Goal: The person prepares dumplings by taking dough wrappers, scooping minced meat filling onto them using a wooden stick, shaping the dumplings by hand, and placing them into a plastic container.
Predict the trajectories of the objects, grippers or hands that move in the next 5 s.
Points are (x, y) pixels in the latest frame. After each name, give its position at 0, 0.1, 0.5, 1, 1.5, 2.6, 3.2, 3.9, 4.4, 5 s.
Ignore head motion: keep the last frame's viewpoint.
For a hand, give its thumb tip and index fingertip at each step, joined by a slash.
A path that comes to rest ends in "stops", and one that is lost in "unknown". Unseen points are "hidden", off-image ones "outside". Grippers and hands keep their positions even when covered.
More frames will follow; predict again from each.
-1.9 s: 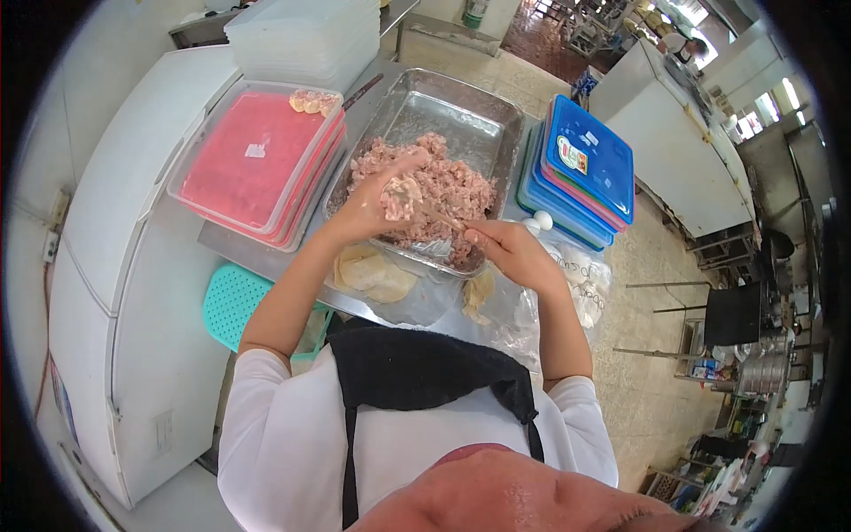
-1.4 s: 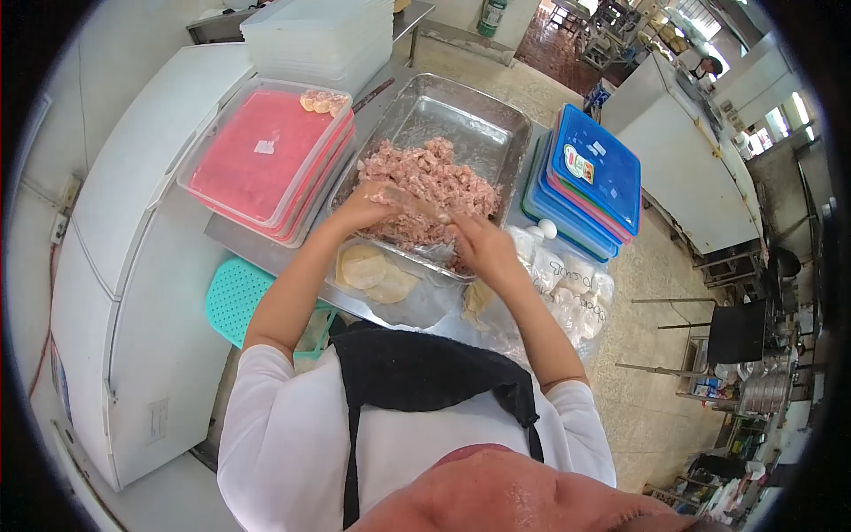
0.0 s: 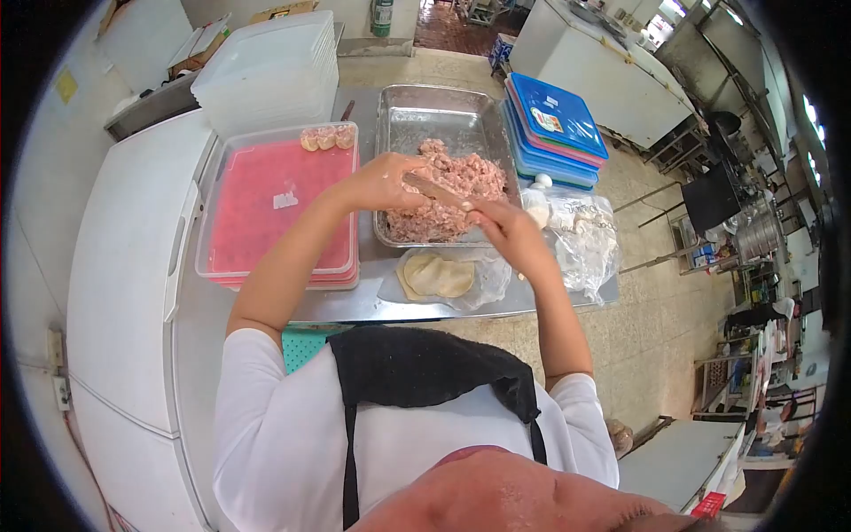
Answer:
flat wooden stick: (436, 190) (453, 181) (491, 198) (436, 183) (520, 222) (507, 239) (503, 231) (497, 224) (488, 203) (486, 193)
dough wrapper dumpling: (410, 181) (412, 171) (430, 162) (407, 167) (276, 139) (293, 142) stops
dough wrapper dumpling: hidden hidden hidden hidden (448, 278) (448, 278) (451, 273) (434, 253) (451, 237) (437, 186)
left hand: (423, 205)/(428, 185) (423, 195)/(423, 177) (444, 188)/(446, 153) (425, 190)/(423, 163) (279, 149)/(269, 118) (455, 282)/(456, 262) (454, 267)/(446, 263) (437, 240)/(443, 242) (443, 215)/(457, 217) (402, 162)/(431, 156)
right hand: (475, 219)/(475, 205) (492, 212)/(495, 196) (513, 219)/(511, 212) (478, 209)/(481, 195) (530, 251)/(526, 246) (532, 240)/(533, 243) (519, 227)/(521, 229) (510, 223)/(517, 226) (504, 210)/(499, 215) (515, 202)/(508, 191)

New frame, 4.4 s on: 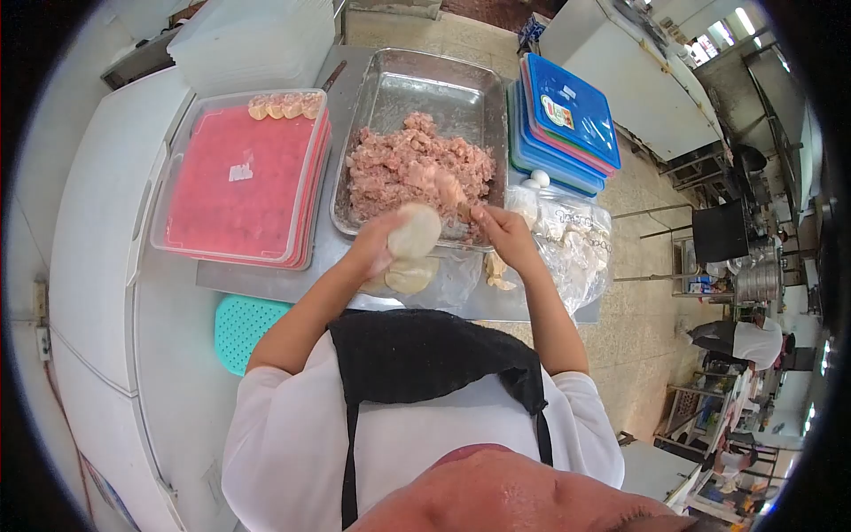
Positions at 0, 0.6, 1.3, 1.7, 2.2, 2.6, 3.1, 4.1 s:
flat wooden stick: (459, 202) (455, 192) (459, 198) (437, 195) (445, 208) (417, 184) (386, 198) (439, 180)
dough wrapper dumpling: (414, 231) (399, 175) (425, 196) (395, 189) (413, 201) (354, 175) (229, 142) (243, 110)
left hand: (402, 209)/(421, 212) (358, 146)/(398, 140) (453, 212)/(463, 185) (424, 196)/(413, 179) (435, 221)/(438, 182) (369, 208)/(363, 159) (234, 165)/(235, 137) (323, 148)/(317, 108)
right hand: (475, 214)/(470, 217) (488, 208)/(484, 193) (498, 213)/(482, 204) (477, 205)/(468, 188) (481, 229)/(469, 215) (461, 208)/(456, 188) (409, 230)/(409, 212) (466, 212)/(464, 210)

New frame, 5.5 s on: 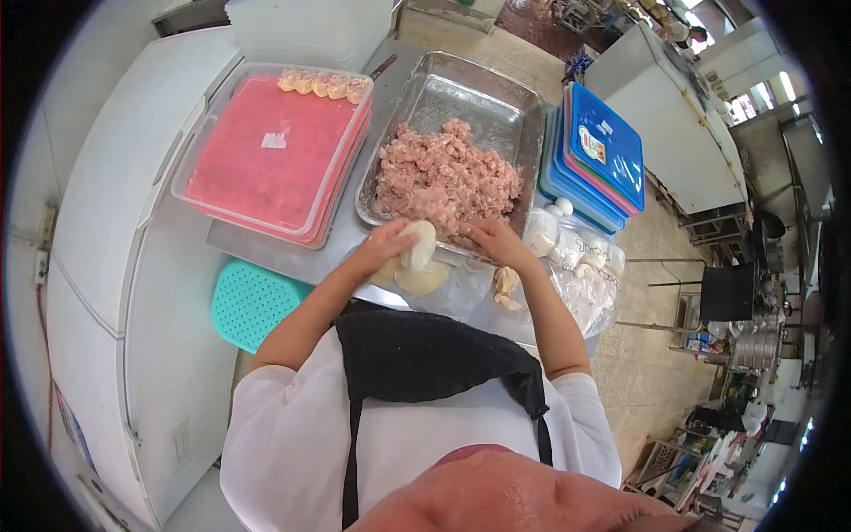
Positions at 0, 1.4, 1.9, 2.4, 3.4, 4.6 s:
flat wooden stick: (459, 230) (487, 174) (479, 199) (505, 192) (460, 200) (472, 209)
dough wrapper dumpling: (418, 246) (452, 165) (438, 185) (445, 191) (316, 158) (274, 79)
left hand: (413, 235)/(421, 231) (454, 166)/(452, 139) (452, 208)/(449, 179) (459, 213)/(458, 166) (337, 183)/(335, 158) (364, 235)/(383, 202)
right hand: (464, 228)/(458, 234) (514, 204)/(502, 213) (511, 214)/(507, 202) (528, 209)/(522, 196) (470, 215)/(467, 198) (486, 214)/(499, 220)

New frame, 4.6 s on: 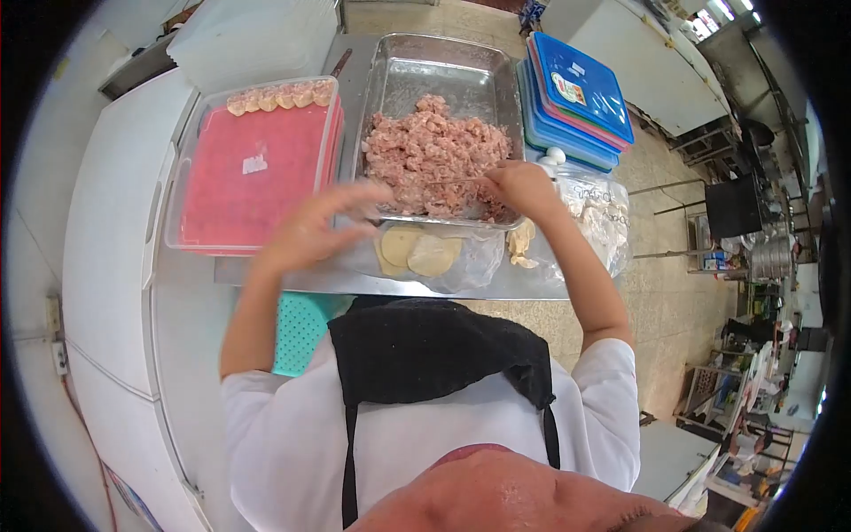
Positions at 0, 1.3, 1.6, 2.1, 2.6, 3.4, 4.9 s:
flat wooden stick: (468, 180) hidden (470, 176) (461, 185) (489, 165) (464, 169) (467, 179)
dough wrapper dumpling: (432, 253) (431, 251) (416, 167) (420, 158) (433, 155) (415, 172) (423, 177)
left hand: (370, 232)/(381, 195) (422, 246)/(428, 240) (389, 150)/(404, 141) (382, 126)/(426, 132) (457, 176)/(441, 122) (436, 187)/(417, 161) (461, 185)/(438, 164)
right hand: (483, 181)/(497, 184) (451, 207)/(459, 211) (470, 167)/(458, 177) (489, 208)/(488, 199) (520, 194)/(510, 182) (501, 185)/(497, 176) (498, 189)/(492, 176)

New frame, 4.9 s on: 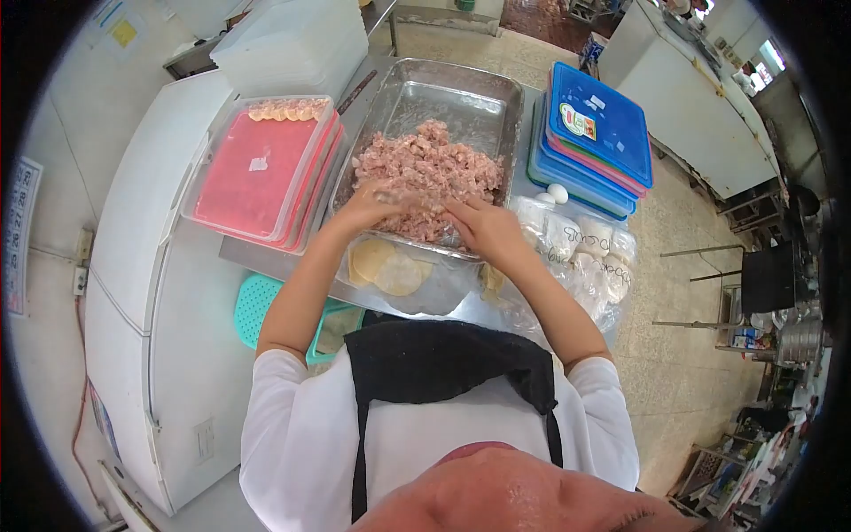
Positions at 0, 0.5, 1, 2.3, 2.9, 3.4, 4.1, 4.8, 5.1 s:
flat wooden stick: (423, 202) (419, 196) (319, 198) (423, 229) (444, 240) (442, 229) (440, 238) (399, 197) (386, 185)
dough wrapper dumpling: (386, 196) (363, 191) (300, 192) (245, 111) stops
dough wrapper dumpling: hidden hidden hidden (404, 275) (404, 275) (401, 271) (346, 202) (381, 179) (374, 175)
left hand: (411, 207)/(402, 184) (380, 213)/(384, 170) (300, 217)/(305, 188) (244, 112)/(243, 83) (380, 269)/(386, 252) (396, 271)/(396, 262) (321, 190)/(335, 181) (344, 155)/(383, 152) (333, 141)/(375, 141)
right hand: (455, 215)/(452, 202) (456, 224)/(456, 209) (353, 221)/(358, 204) (436, 259)/(447, 260) (470, 239)/(475, 242) (462, 223)/(470, 227) (441, 240)/(460, 246) (422, 225)/(429, 209) (418, 218)/(419, 198)

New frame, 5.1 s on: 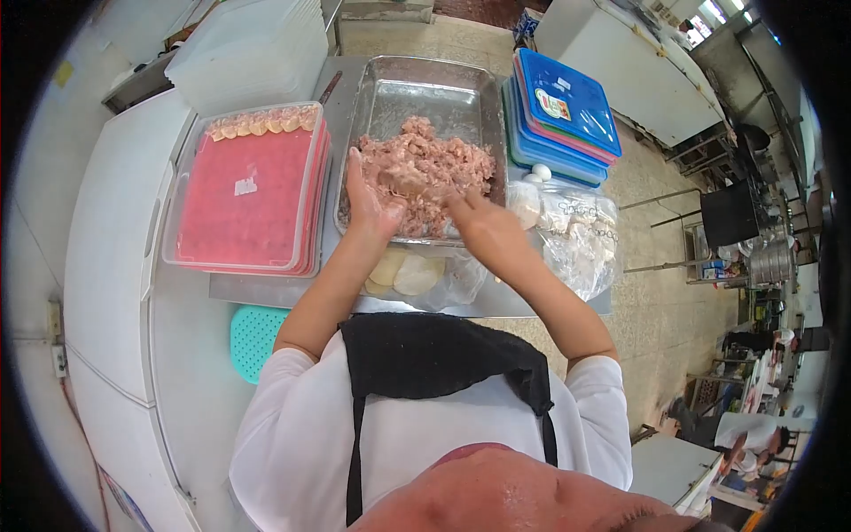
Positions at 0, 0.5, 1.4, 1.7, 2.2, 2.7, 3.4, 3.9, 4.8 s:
flat wooden stick: (419, 189) (461, 189) (463, 194) (425, 199) (353, 200) (444, 218) (457, 230) (500, 189) (491, 223)
dough wrapper dumpling: (386, 180) (415, 186) (403, 198) (382, 196) (272, 180) (204, 136) (206, 131) (211, 131) (225, 129)
left hand: (348, 149)/(386, 145) (434, 202)/(439, 164) (424, 217)/(420, 180) (400, 216)/(394, 186) (287, 204)/(280, 177) (201, 132)/(194, 110) (198, 141)/(197, 121) (230, 130)/(226, 100) (415, 267)/(410, 262)
right hand: (458, 218)/(454, 198) (496, 205)/(484, 201) (494, 208)/(486, 201) (473, 217)/(467, 199) (386, 219)/(389, 203) (455, 249)/(453, 241) (465, 249)/(467, 238) (524, 190)/(530, 194) (508, 216)/(512, 219)

